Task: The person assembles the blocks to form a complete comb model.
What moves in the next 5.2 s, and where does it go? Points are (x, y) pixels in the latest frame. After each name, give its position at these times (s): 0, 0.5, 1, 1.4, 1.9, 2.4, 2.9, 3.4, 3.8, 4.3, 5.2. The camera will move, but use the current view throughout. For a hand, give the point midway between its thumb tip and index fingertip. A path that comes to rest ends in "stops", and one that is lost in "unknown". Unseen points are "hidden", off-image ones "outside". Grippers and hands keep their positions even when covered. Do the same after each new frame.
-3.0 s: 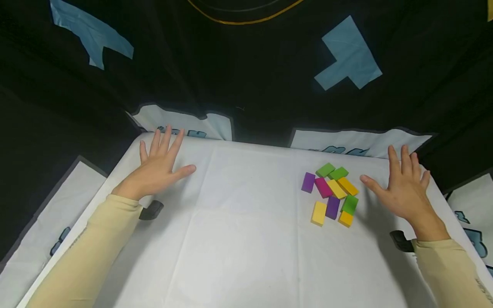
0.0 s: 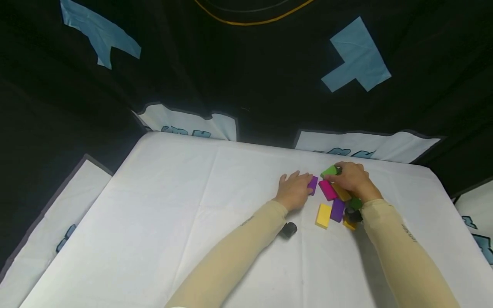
purple rectangular block: (313, 185) (299, 186) (281, 189) (273, 190) stops
green rectangular block: (330, 172) (329, 172) (325, 171) (317, 169) (304, 168) (291, 168) (280, 168) (274, 169) stops
left hand: (305, 181) (292, 183) (275, 185) (267, 188) stops
right hand: (325, 172) (324, 172) (321, 171) (312, 169) (300, 166) (286, 166) (275, 165) (269, 165) stops

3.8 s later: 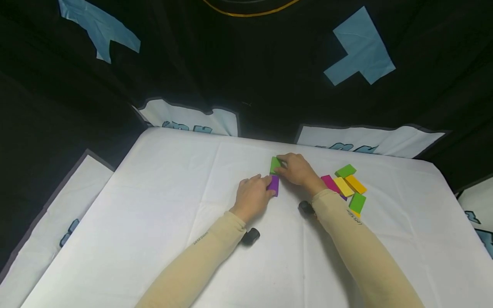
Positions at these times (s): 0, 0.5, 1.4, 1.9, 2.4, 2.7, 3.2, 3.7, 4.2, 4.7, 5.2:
left hand: (268, 185) (268, 184) (268, 184) (268, 184) (268, 184) (268, 183) (268, 182) (265, 172) (268, 170) (269, 174) (269, 175)
right hand: (270, 163) (269, 164) (270, 165) (269, 165) (270, 165) (270, 165) (273, 164) (303, 166) (338, 171) (326, 180) (319, 184)

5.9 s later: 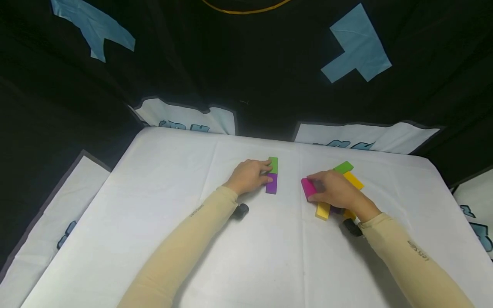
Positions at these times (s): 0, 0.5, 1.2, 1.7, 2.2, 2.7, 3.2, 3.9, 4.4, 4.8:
magenta rectangular block: (309, 189) (305, 195) (291, 203) (280, 206) (276, 206) (272, 204) stops
right hand: (301, 188) (297, 195) (282, 203) (271, 205) (267, 206) (264, 204) (265, 204) (264, 203) (265, 203) (270, 203)

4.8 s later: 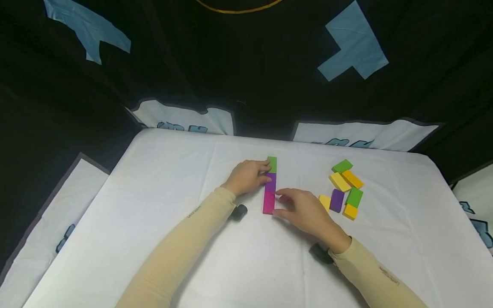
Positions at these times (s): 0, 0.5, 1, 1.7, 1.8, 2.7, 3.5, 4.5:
small orange-yellow square block: (350, 212) (350, 212) (350, 212) (350, 212) (350, 212) (349, 212) (347, 221) (328, 222)
right hand: (268, 203) (286, 205) (316, 205) (343, 208) (344, 209) (340, 215) (337, 220) (319, 220)

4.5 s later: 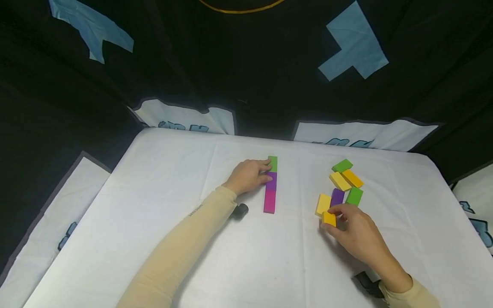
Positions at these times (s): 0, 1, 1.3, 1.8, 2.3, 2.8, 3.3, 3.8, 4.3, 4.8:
small orange-yellow square block: (329, 220) (292, 226) (282, 225) (272, 223) (270, 221) (269, 221) (268, 218) stops
right hand: (319, 219) (282, 226) (273, 226) (263, 224) (260, 223) (264, 222) (263, 220) stops

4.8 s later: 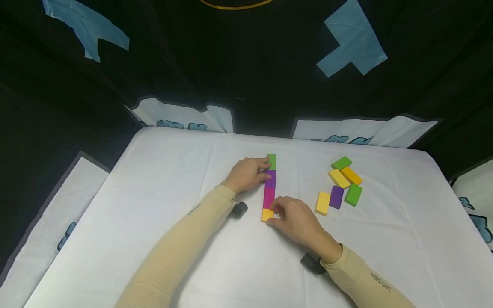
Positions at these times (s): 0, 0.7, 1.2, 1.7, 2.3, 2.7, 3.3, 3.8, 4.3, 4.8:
pale yellow rectangular block: (322, 203) (322, 203) (322, 203) (322, 201) (318, 202) (312, 211) (292, 225) (275, 235) (266, 233) (266, 234)
right hand: (263, 216) (291, 209) (318, 199) (314, 201) (311, 204) (305, 211) (284, 226) (268, 236) (259, 236) (259, 235)

